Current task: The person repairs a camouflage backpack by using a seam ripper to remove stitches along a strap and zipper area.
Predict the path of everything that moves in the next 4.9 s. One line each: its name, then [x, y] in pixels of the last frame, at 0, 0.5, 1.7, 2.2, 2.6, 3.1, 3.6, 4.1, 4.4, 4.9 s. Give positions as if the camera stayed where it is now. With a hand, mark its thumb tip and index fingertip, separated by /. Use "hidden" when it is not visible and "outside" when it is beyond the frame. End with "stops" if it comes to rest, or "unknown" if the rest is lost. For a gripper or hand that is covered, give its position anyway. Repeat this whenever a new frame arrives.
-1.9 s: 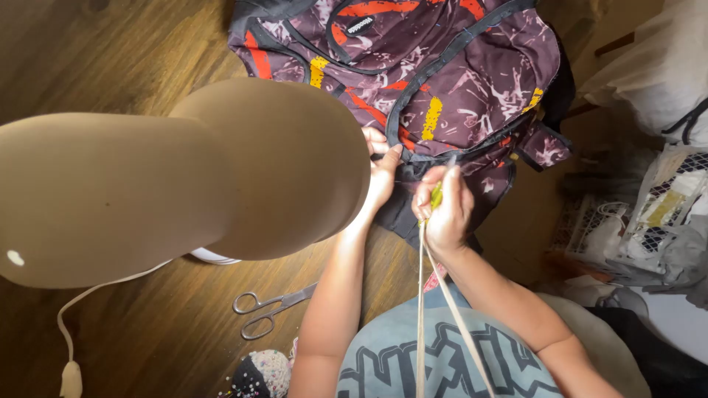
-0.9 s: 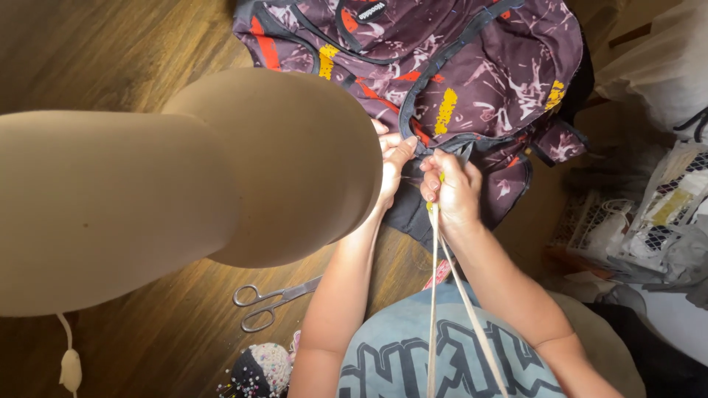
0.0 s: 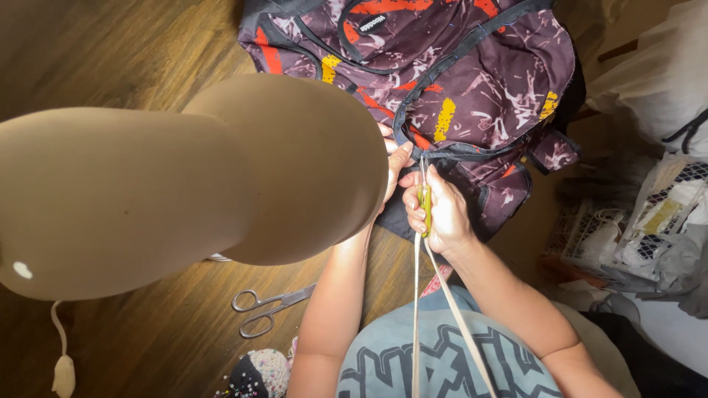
left hand: [409, 132]/[404, 142] [410, 131]/[406, 142] [410, 126]/[404, 135] [406, 144]/[387, 130] [411, 134]/[405, 142] [412, 131]/[405, 138] [412, 132]/[406, 140] [408, 133]/[403, 141] stops

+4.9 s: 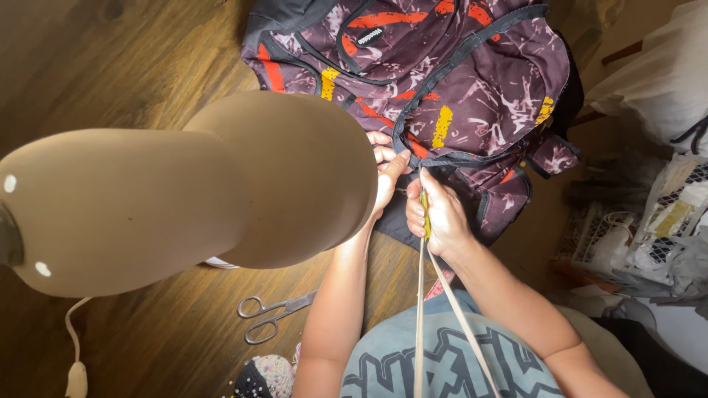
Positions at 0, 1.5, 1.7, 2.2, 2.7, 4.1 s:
yellow thread snips: [425, 202] [455, 201] [467, 197] [464, 182] [444, 168] [464, 150]
left hand: [407, 141]/[401, 155] [415, 161]/[410, 133] [425, 171]/[421, 138] [416, 164]/[414, 152] [395, 146]/[383, 159] [425, 163]/[414, 159]
right hand: [425, 168]/[410, 194] [434, 184]/[431, 185] [447, 176]/[450, 161] [440, 169]/[439, 166] [421, 166]/[420, 168] [444, 131]/[446, 148]

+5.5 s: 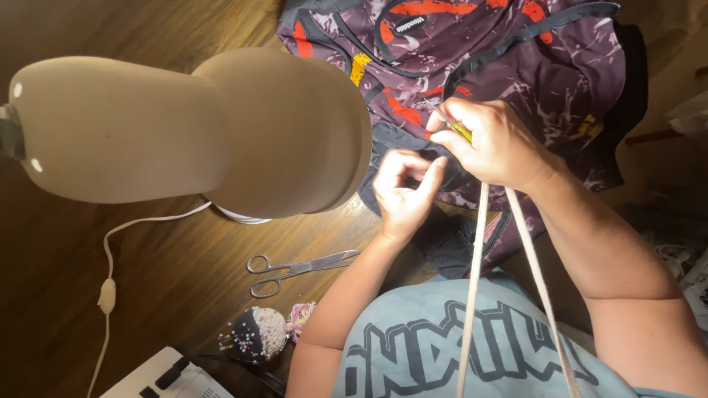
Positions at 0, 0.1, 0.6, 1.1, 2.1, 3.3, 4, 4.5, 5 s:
yellow thread snips: [461, 130] [461, 133] [445, 201] [437, 196] [437, 193] [442, 189] [437, 192] stops
left hand: [444, 160]/[431, 165] [444, 151]/[418, 141] [406, 131]/[417, 144] [410, 131]/[420, 138] [420, 136]/[428, 156] [419, 137]/[427, 154] [409, 132]/[421, 138] [412, 134]/[423, 141] [415, 134]/[425, 141]
right hand: [436, 139]/[439, 128] [435, 142]/[428, 121] [454, 166]/[419, 190] [446, 163]/[418, 184] [450, 162]/[423, 180] [451, 149]/[429, 175] [448, 160]/[418, 178] [450, 159]/[422, 179] [445, 155]/[427, 178]

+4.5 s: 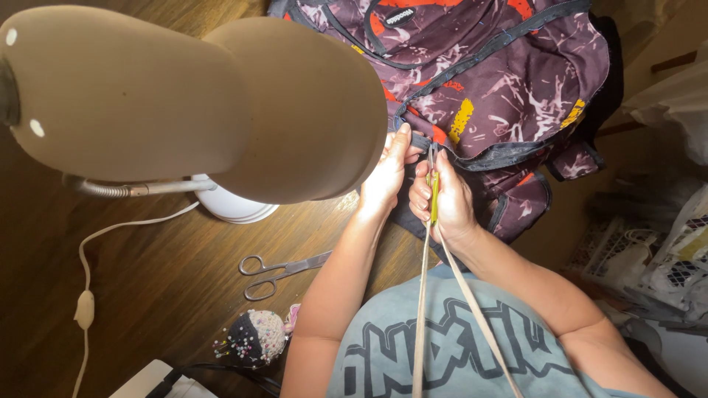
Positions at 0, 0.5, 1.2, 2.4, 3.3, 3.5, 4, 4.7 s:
yellow thread snips: [433, 184] [433, 183] [466, 155] [426, 177] [425, 172] [424, 173] [445, 158] [451, 156]
left hand: [404, 128]/[415, 135] [408, 128]/[418, 135] [383, 122]/[396, 125] [381, 136]/[393, 123] [383, 134]/[399, 125] [384, 136]/[400, 127] [389, 133]/[395, 125] [407, 124]/[405, 127]
right hand: [445, 151]/[418, 172] [440, 147]/[424, 171] [443, 146]/[445, 146] [439, 143]/[410, 171] [435, 139]/[411, 168] [431, 137]/[412, 166] [422, 150]/[426, 147] [428, 148]/[428, 146]

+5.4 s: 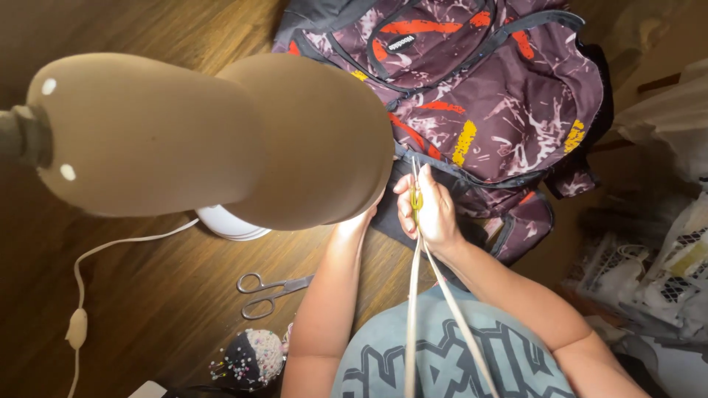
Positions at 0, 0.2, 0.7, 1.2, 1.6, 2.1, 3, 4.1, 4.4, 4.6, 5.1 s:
purple camouflage backpack: [451, 108] [456, 109] [450, 116] [450, 115] [448, 114] [451, 112] [450, 111] [449, 93] [415, 73] [422, 80] [426, 82]
yellow thread snips: [416, 197] [414, 191] [410, 188] [432, 189] [446, 175] [400, 189] [403, 180] [472, 279] stops
left hand: [399, 149]/[404, 160] [401, 141]/[409, 154] [398, 147]/[404, 183] [390, 144]/[400, 158] [384, 140]/[397, 151] [394, 134]/[400, 150] [384, 125]/[399, 143] [370, 152]/[369, 156] [390, 156]/[390, 161] [394, 156]/[396, 163] [375, 151]/[379, 152]
right hand: [428, 166]/[396, 188] [428, 160]/[397, 182] [428, 158]/[397, 178] [455, 166]/[418, 177] [428, 169]/[427, 171] [414, 162]/[387, 179] [416, 154]/[395, 174] [566, 141]/[593, 121] [553, 59]/[560, 45] [522, 113]/[518, 102] [440, 155]/[439, 155]

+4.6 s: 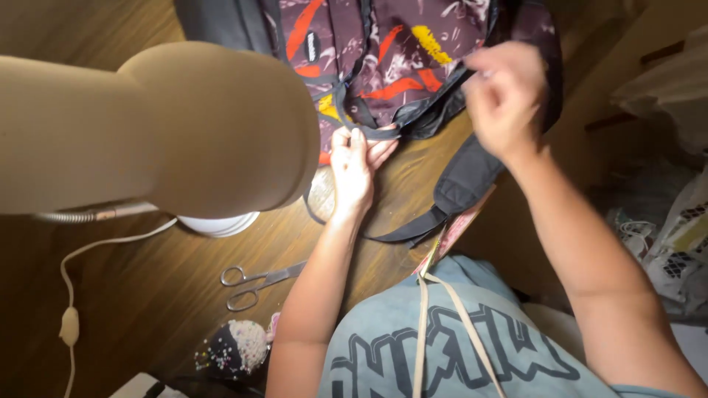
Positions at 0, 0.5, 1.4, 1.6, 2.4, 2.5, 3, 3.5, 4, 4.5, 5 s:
yellow thread snips: [433, 252] [433, 252] [433, 252] [436, 258] [417, 176] [417, 167] [395, 146] [397, 152] [396, 149] [412, 137] [417, 127]
left hand: [356, 131]/[360, 138] [337, 127]/[345, 129] [385, 146]/[384, 142] [380, 142]/[381, 138] [372, 132]/[381, 129] [369, 130]/[379, 127] [367, 127]/[372, 123] [366, 126]/[374, 124] [370, 129]/[373, 124] [370, 129]/[367, 119] [374, 144]/[385, 136]
right hand: [477, 76]/[471, 65] [401, 127]/[400, 128] [419, 158]/[424, 148] [423, 242]/[449, 217] [426, 149]/[395, 155] [426, 141]/[397, 167] [401, 133]/[385, 154] [401, 138]/[388, 159] [399, 134]/[383, 156] [417, 124]/[399, 135] [398, 135]/[403, 131]

